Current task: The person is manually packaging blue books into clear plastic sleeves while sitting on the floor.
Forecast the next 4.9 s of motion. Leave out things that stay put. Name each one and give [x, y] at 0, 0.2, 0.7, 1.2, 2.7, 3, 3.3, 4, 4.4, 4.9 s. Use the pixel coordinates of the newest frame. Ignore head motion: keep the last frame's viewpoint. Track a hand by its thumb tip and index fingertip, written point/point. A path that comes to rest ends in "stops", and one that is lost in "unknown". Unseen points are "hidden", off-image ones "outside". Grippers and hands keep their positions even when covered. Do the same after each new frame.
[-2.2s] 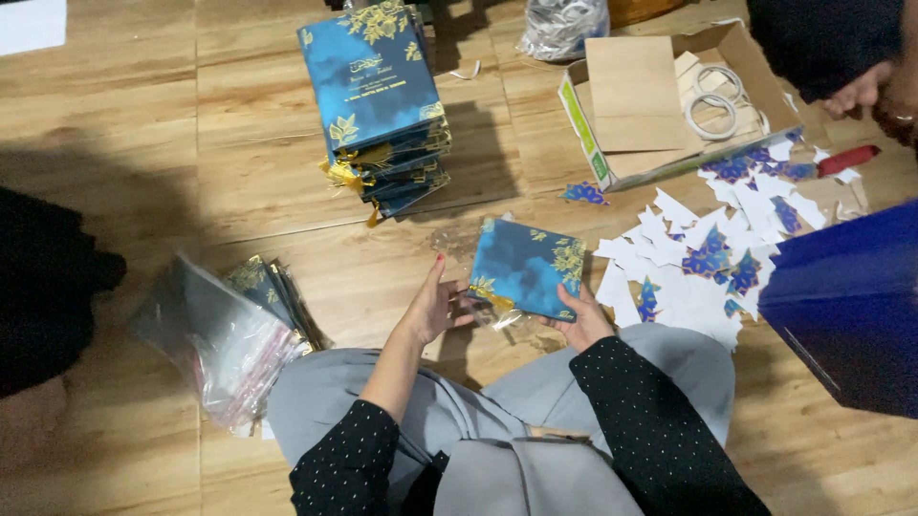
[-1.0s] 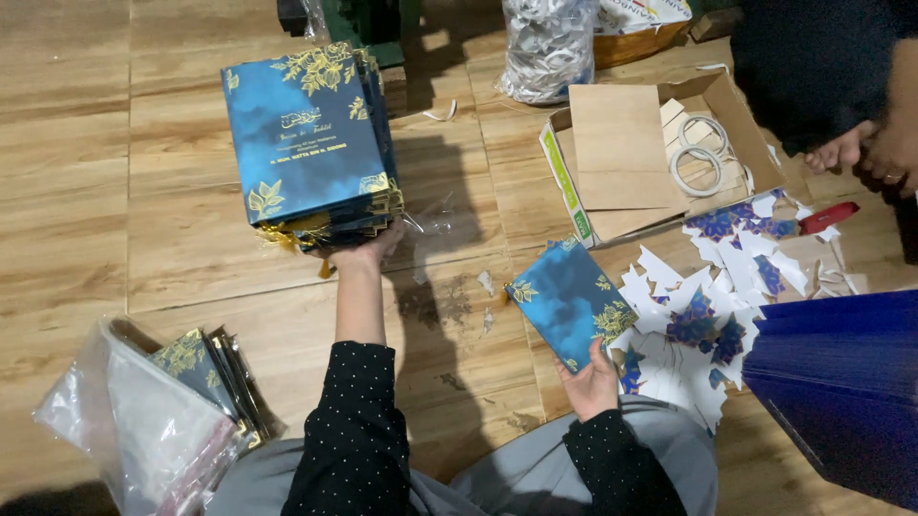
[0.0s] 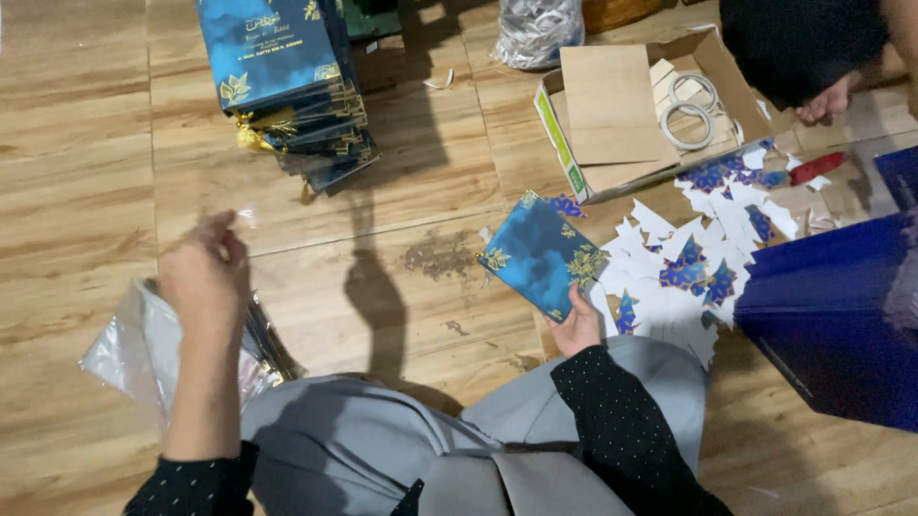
blue book with gold floral cover: [542, 257] [532, 265] [506, 287] [499, 290] [514, 308] [514, 303] [508, 298] [500, 291] stops
clear plastic sleeve: [247, 229] [304, 275] [338, 300] [331, 309] [357, 288] stops
left hand: [245, 238]/[248, 223] [308, 279]/[311, 279] [399, 308]/[407, 298] [400, 314]/[411, 305] [473, 338]/[475, 329] [443, 309]/[446, 311] [419, 292]/[385, 287] [431, 309]/[406, 301] [408, 308]/[402, 303] [412, 306]/[405, 299]
right hand: [575, 276]/[571, 275] [568, 283]/[564, 280] [535, 310]/[539, 302] [540, 309]/[539, 297] [521, 335]/[511, 328] [519, 339]/[516, 323] [510, 333]/[509, 318] [503, 319]/[502, 307] stops

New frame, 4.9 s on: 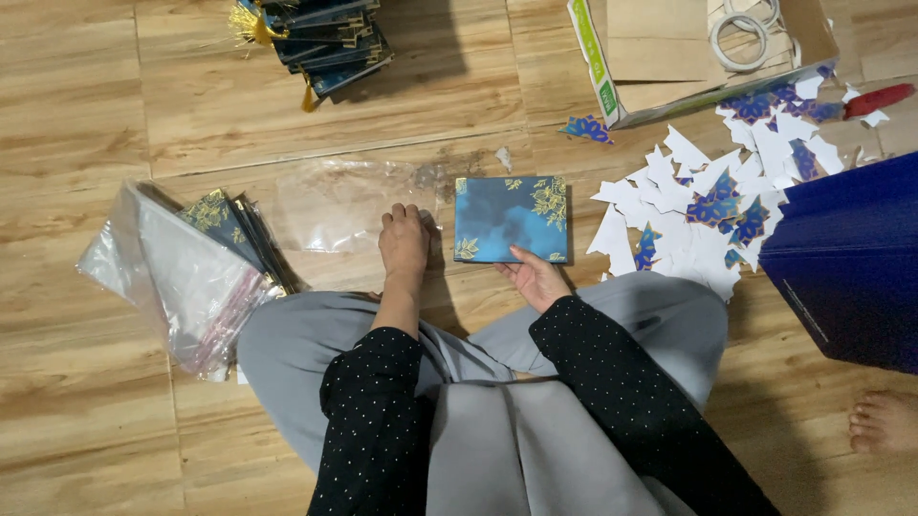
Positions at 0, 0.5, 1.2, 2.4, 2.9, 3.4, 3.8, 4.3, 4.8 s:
blue book with gold floral cover: [511, 219] [510, 219] [501, 224] [520, 221] [538, 219] [522, 230] [525, 238] [523, 223] [516, 222]
clear plastic sleeve: [359, 206] [362, 206] [375, 201] [391, 220] [397, 206] [390, 196] [390, 205] [392, 205] [388, 211]
left hand: [419, 228]/[412, 220] [442, 234]/[414, 217] [430, 222]/[427, 225] [453, 237]/[451, 235] [448, 237]/[446, 235] [450, 232]/[449, 232] [450, 233]/[448, 232] [453, 237]/[451, 235] [453, 238]/[452, 239]
right hand: [512, 251]/[512, 240] [510, 249]/[510, 238] [511, 250]/[509, 243] [521, 243]/[523, 252] [530, 246]/[536, 251] [515, 259]/[521, 265] [524, 261]/[532, 266] [516, 251]/[526, 254] [509, 251]/[513, 256]

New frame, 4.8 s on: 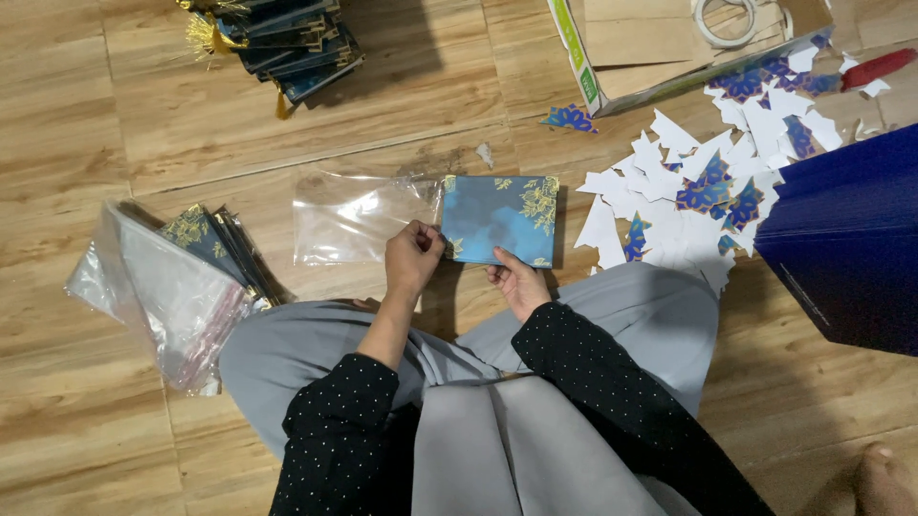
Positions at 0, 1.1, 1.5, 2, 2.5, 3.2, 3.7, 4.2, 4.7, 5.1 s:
blue book with gold floral cover: [499, 221] [501, 214] [504, 212] [517, 218] [505, 228] [506, 239] [509, 232] [508, 233] [498, 242] [505, 242]
clear plastic sleeve: [367, 218] [369, 178] [361, 214] [359, 223] [352, 232] [350, 235] [349, 224] [351, 212] stops
left hand: [437, 241]/[435, 241] [425, 242]/[418, 206] [439, 262]/[429, 243] [434, 246]/[422, 238] [421, 241]/[412, 239] [442, 259]/[418, 245] [422, 252]/[417, 252] [422, 244]/[416, 238] [414, 248]/[407, 242] [430, 254]/[412, 243]
right hand: [493, 251]/[499, 255] [495, 238]/[500, 244] [494, 238]/[499, 243] [508, 244]/[514, 250] [507, 252]/[515, 256] [505, 260]/[518, 261] [509, 258]/[522, 256] [507, 260]/[520, 257] [497, 265]/[511, 260] [507, 264]/[519, 260]

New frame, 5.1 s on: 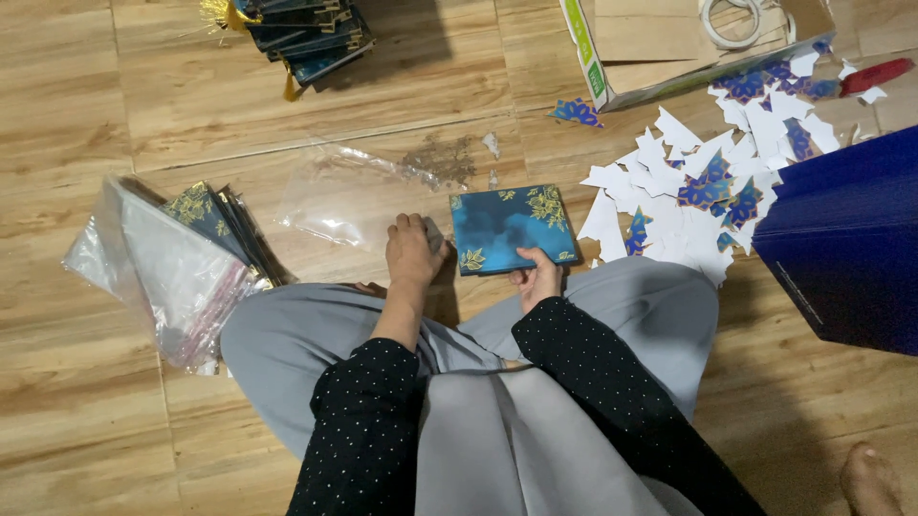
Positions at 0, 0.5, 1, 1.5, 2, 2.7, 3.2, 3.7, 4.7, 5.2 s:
blue book with gold floral cover: [514, 229] [507, 231] [509, 230] [500, 232] [509, 219] [509, 217] [513, 216] [513, 212] [507, 208] [511, 204]
clear plastic sleeve: [359, 198] [355, 211] [353, 205] [353, 210] [378, 194] [377, 198] [385, 197] [384, 185] [380, 174] [387, 177]
left hand: [438, 240]/[420, 228] [420, 233]/[417, 234] [431, 242]/[417, 233] [417, 229]/[414, 229] [439, 231]/[435, 231] [446, 233]/[442, 233] [446, 229]/[441, 230] [450, 234]/[445, 234] [414, 217]/[402, 226] [428, 233]/[433, 199]
right hand: [515, 251]/[526, 248] [509, 252]/[529, 252] [511, 252]/[527, 252] [505, 252]/[524, 253] [510, 243]/[522, 247] [507, 239]/[514, 246] [510, 236]/[514, 245] [505, 240]/[507, 246] [504, 236]/[505, 237] [506, 233]/[508, 234]

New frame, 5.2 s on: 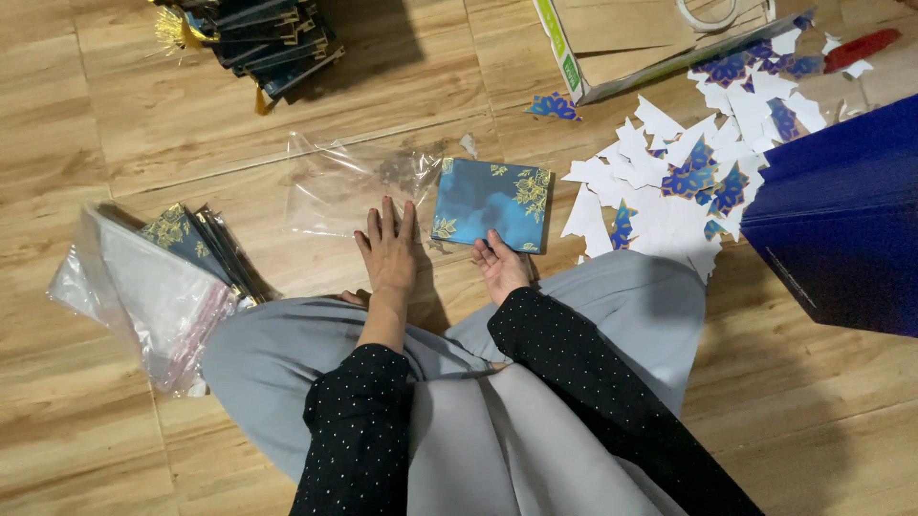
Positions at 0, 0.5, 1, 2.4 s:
left hand: [408, 240]/[410, 205] [420, 242]/[403, 214] [429, 232]/[428, 236] [428, 235]/[430, 229]

